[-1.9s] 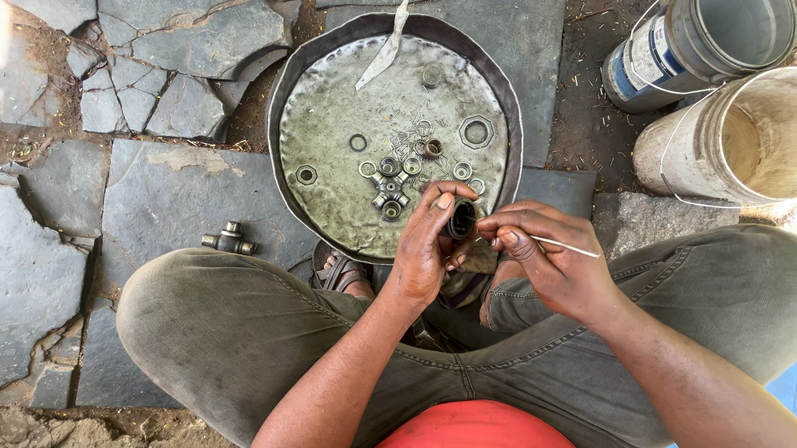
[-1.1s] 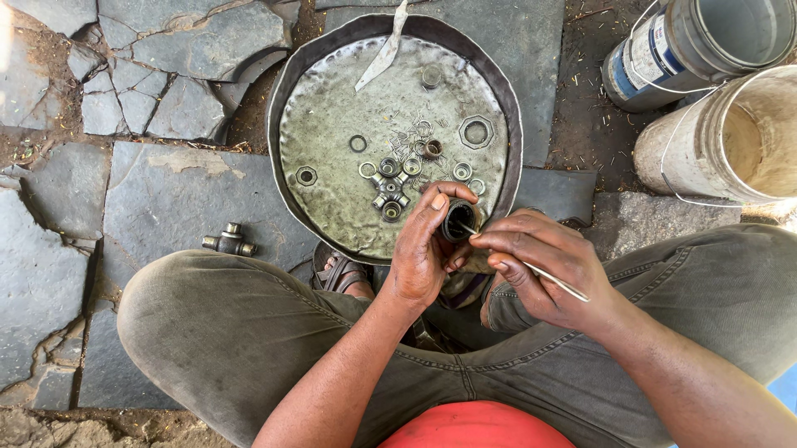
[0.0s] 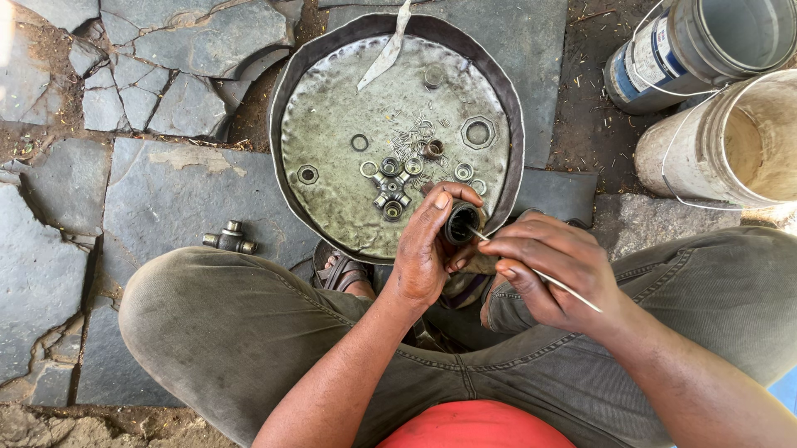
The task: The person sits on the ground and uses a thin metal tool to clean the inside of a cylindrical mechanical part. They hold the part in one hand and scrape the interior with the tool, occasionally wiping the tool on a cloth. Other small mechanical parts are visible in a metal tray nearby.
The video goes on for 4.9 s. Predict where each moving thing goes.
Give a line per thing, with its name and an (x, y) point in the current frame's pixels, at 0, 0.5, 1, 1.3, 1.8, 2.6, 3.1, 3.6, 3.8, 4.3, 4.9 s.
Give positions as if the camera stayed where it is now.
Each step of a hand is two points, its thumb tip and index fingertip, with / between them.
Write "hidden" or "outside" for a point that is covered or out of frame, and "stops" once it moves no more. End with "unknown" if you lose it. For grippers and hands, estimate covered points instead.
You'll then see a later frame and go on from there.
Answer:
cylindrical metal bearing cup: (460, 223) (458, 223) (459, 211) (460, 209) (461, 212) (454, 213) (453, 213) (450, 206) (455, 202) (461, 205) (460, 210)
thin metal needle tool: (534, 270) (531, 276) (536, 273) (538, 260) (541, 257) (519, 255) (504, 284) (520, 265) (540, 249) stops
left hand: (439, 193)/(474, 202) (437, 192)/(471, 202) (443, 190)/(468, 187) (451, 191)/(472, 190) (461, 196)/(477, 198) (433, 186)/(471, 192) (427, 185)/(469, 192) (426, 182)/(466, 187) (435, 185)/(467, 185) (446, 191)/(468, 190) (449, 193)/(474, 191)
right hand: (495, 265)/(486, 242) (491, 277)/(486, 251) (498, 269)/(490, 248) (505, 259)/(496, 235) (503, 251)/(496, 231) (487, 257)/(472, 227) (477, 292)/(464, 259) (492, 272)/(480, 244) (503, 251)/(495, 225) (507, 253)/(498, 231) (504, 253)/(495, 232)

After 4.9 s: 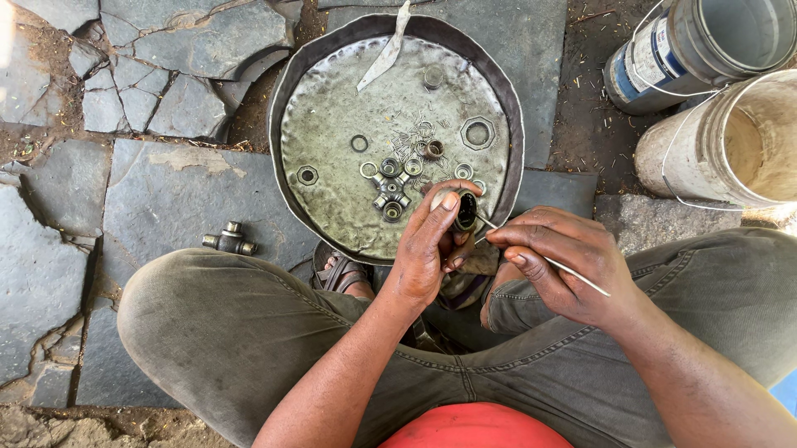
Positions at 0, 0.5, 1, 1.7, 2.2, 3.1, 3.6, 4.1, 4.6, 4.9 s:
thin metal needle tool: (543, 255) (542, 242) (534, 246) (525, 276) (556, 254) (548, 251) (545, 254) (543, 254) (518, 262) (507, 274)
left hand: (451, 195)/(476, 193) (454, 209)/(476, 191) (443, 205)/(473, 190) (431, 194)/(471, 183) (442, 195)/(469, 190) (449, 198)/(470, 194) (444, 198)/(469, 196) (458, 204)/(474, 200) (434, 193)/(471, 205) (424, 190)/(467, 205)
right hand: (506, 254)/(497, 233) (509, 234)/(486, 226) (508, 245)/(483, 230) (493, 285)/(483, 255) (521, 251)/(510, 234) (515, 249)/(501, 232) (509, 253)/(497, 231) (506, 245)/(492, 231) (484, 260)/(474, 234) (478, 281)/(464, 244)

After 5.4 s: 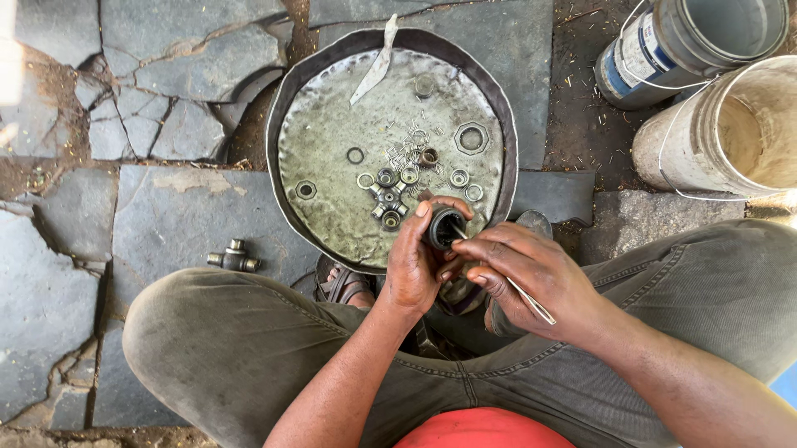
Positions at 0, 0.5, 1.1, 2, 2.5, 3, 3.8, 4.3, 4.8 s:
cylindrical metal bearing cup: (446, 228) (439, 232) (455, 268) (458, 285) (446, 301) (450, 297) (463, 293) stops
thin metal needle tool: (504, 275) (517, 274) (520, 303) (534, 314) (538, 315) (523, 325) (531, 351) (532, 343) (532, 343)
left hand: (420, 201)/(463, 216) (410, 202)/(459, 220) (433, 237)/(473, 261) (443, 265)/(466, 267) (432, 283)/(456, 283) (439, 274)/(459, 281) (453, 274)/(471, 279) stops
right hand: (473, 281)/(461, 247) (487, 283)/(472, 258) (495, 300)/(480, 291) (519, 314)/(508, 303) (522, 318)/(504, 306) (498, 320)/(490, 313) (506, 346)/(498, 333) (505, 339)/(498, 326) (504, 341)/(496, 325)

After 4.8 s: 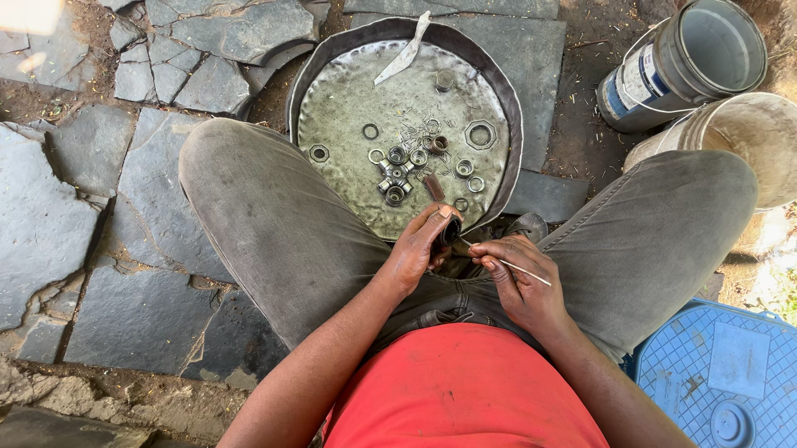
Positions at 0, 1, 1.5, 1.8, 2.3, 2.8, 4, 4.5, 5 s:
thin metal needle tool: (506, 261) (503, 259) (492, 265) (484, 274) (485, 272) (491, 266) (499, 257) (506, 252) (505, 253)
left hand: (442, 207)/(458, 221) (453, 216)/(460, 222) (438, 215)/(457, 219) (431, 222)/(454, 215) (426, 222)/(450, 209) (430, 221)/(454, 212) (432, 209)/(454, 209) (438, 204)/(457, 210) (434, 202)/(457, 210)
right hand: (481, 260)/(475, 246) (480, 254)/(476, 244) (472, 261)/(466, 246) (466, 271)/(461, 254) (466, 270)/(461, 254) (467, 264)/(461, 244) (477, 255)/(473, 241) (484, 247)/(477, 234) (481, 249)/(474, 237)

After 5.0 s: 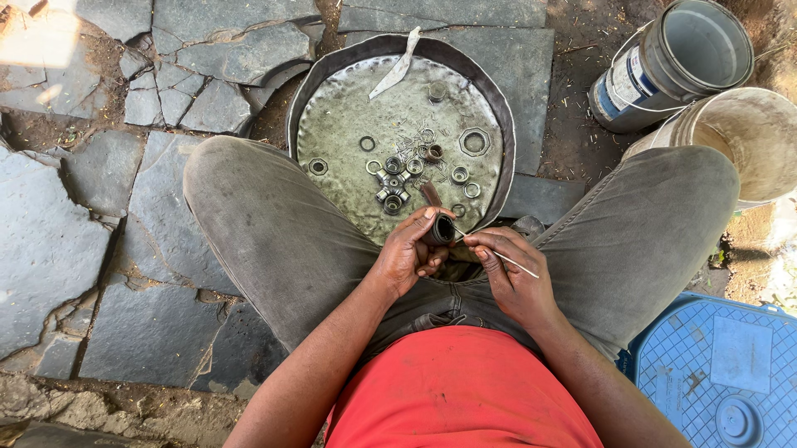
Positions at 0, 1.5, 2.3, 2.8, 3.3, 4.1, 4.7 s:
thin metal needle tool: (497, 254) (479, 275) (478, 269) (495, 254) stops
left hand: (427, 207)/(451, 215) (422, 211)/(444, 212) (423, 212)/(445, 215) (429, 210)/(446, 216) (430, 208)/(447, 218) (435, 212)/(450, 219) (444, 218)/(454, 223)
right hand: (474, 251)/(467, 240) (458, 278)/(450, 257) (456, 272)/(448, 253) (476, 250)/(466, 237) (477, 250)/(466, 239) (475, 251)/(467, 240) (468, 251)/(465, 242)

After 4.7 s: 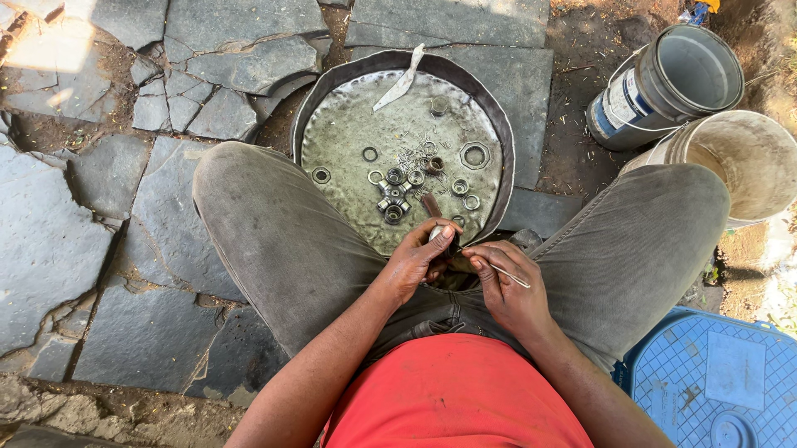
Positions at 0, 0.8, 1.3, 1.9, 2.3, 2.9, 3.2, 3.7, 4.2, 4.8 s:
left hand: (448, 227)/(457, 233) (435, 220)/(459, 228) (429, 229)/(453, 221) (435, 234)/(462, 225) (430, 227)/(459, 227) (432, 217)/(458, 229) (432, 219)/(456, 227) (434, 225)/(455, 225) (434, 215)/(455, 220) (435, 215)/(454, 226)
right hand: (471, 260)/(468, 251) (471, 261)/(460, 253) (470, 268)/(464, 256) (480, 251)/(460, 252) (476, 261)/(459, 254) (464, 275)/(458, 259) (461, 274)/(455, 256) (463, 272)/(454, 254) (483, 256)/(471, 245) (482, 256)/(470, 247)

